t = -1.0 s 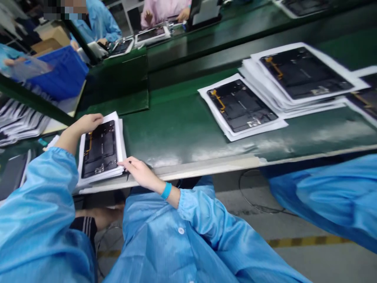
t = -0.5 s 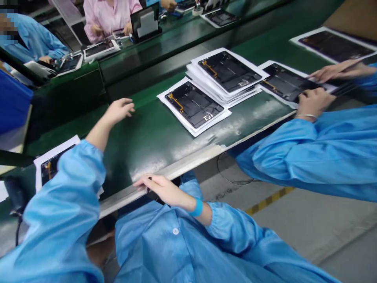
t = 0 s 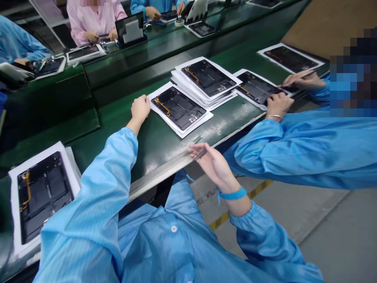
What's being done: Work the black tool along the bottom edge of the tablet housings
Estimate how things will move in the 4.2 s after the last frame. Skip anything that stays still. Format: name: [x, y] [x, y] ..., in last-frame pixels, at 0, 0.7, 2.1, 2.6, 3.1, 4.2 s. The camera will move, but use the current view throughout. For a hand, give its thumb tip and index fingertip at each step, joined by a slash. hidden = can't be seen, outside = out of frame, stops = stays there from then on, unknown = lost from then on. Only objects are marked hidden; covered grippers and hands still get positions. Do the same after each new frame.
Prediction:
black pointed tool: [199, 155] [207, 130] hidden hidden [138, 158] [139, 167]
black tablet housing on white sheet: [178, 108] [174, 118] [126, 159] [124, 159] [121, 158] [121, 158]
left hand: [147, 100]/[150, 103] [152, 110]/[150, 112] [105, 146]/[105, 147] unknown
right hand: [203, 142]/[195, 146] [203, 122]/[198, 128] unknown

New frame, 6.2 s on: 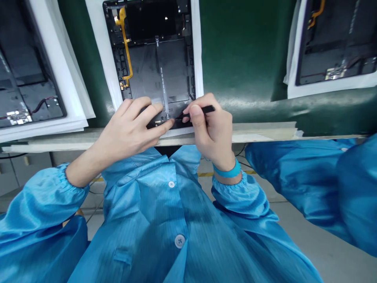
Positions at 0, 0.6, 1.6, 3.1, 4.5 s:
black pointed tool: [196, 112] [199, 109] [196, 110] [197, 128] [195, 118]
left hand: [159, 131]/[172, 122] [163, 127]/[172, 122] [161, 129]/[172, 122] [161, 125]/[169, 122] [167, 132]/[165, 124]
right hand: [193, 107]/[183, 118] [198, 99]/[186, 114] [195, 99]/[184, 114] [192, 127]/[180, 129] [193, 114]/[181, 122]

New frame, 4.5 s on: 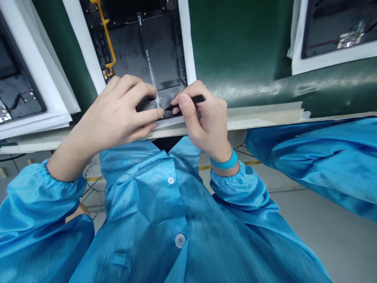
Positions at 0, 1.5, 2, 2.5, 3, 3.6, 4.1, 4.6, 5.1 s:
black pointed tool: [185, 104] [180, 99] [188, 92] [200, 84] [204, 82] [201, 83] [201, 84] [218, 74] [225, 77]
left hand: [158, 123]/[157, 115] [154, 121]/[161, 113] [153, 118]/[161, 114] [153, 117]/[161, 112] [153, 118]/[160, 113] [160, 116]/[168, 107] [169, 102]/[166, 100] [170, 94]/[167, 97] [169, 95]/[163, 97]
right hand: [181, 99]/[172, 111] [172, 94]/[170, 106] [184, 81]/[178, 100] [196, 76]/[184, 93] [202, 75]/[181, 89] [201, 77]/[181, 91] [204, 68]/[186, 93] [226, 54]/[200, 82] [241, 56]/[205, 85]

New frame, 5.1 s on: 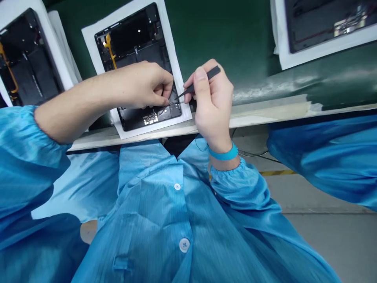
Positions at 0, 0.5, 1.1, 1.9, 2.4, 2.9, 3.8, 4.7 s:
black pointed tool: [198, 83] [196, 85] [187, 88] [185, 87] [196, 86] [190, 89] [173, 162] [235, 89]
black tablet housing on white sheet: [137, 60] [137, 60] [137, 60] [137, 60] [137, 60] [137, 60] [143, 78] [127, 73]
left hand: [164, 103]/[160, 104] [163, 105]/[162, 105] [162, 105]/[160, 106] [163, 105]/[161, 105] [158, 101]/[157, 106] [147, 124]/[160, 115] [105, 39]/[108, 26] outside/[90, 21]
right hand: [199, 67]/[187, 91] [198, 67]/[183, 89] [186, 75]/[176, 96] [183, 77]/[174, 96] [200, 71]/[182, 91] [191, 73]/[179, 96] [175, 148]/[165, 169] [215, 81]/[214, 101]

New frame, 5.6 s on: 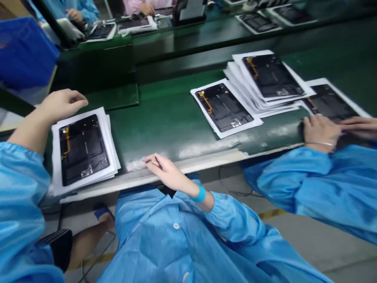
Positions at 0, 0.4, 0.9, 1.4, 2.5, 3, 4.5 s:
black pointed tool: [157, 163] [219, 174] [267, 147] [263, 140] [179, 146] [173, 145] [184, 150]
black tablet housing on white sheet: [224, 107] [227, 105] [230, 108] [223, 113] [156, 139] stops
left hand: [89, 104]/[90, 106] [193, 92]/[192, 90] [190, 100]/[189, 99] [197, 106]/[191, 106] [172, 169]/[168, 159] [168, 168]/[169, 161] [167, 167]/[172, 163]
right hand: [145, 164]/[149, 166] [210, 171]/[205, 180] [259, 135]/[256, 142] [253, 128]/[255, 135] [175, 144]/[178, 151] [166, 145]/[172, 149] [181, 146]/[180, 154]

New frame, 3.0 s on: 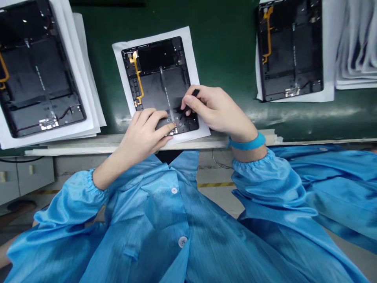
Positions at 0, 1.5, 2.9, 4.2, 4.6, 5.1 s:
black pointed tool: [190, 102] [207, 114] [198, 121] [202, 119] [198, 118] [209, 108]
left hand: [170, 135]/[173, 125] [170, 134]/[177, 129] [177, 122]/[169, 120] [172, 141]/[180, 131] [170, 141]/[181, 129] [169, 138]/[180, 130]
right hand: [179, 99]/[183, 109] [208, 106]/[195, 118] [198, 116]/[186, 124] [205, 112]/[191, 120] [191, 115]/[189, 122] [205, 102]/[199, 113]

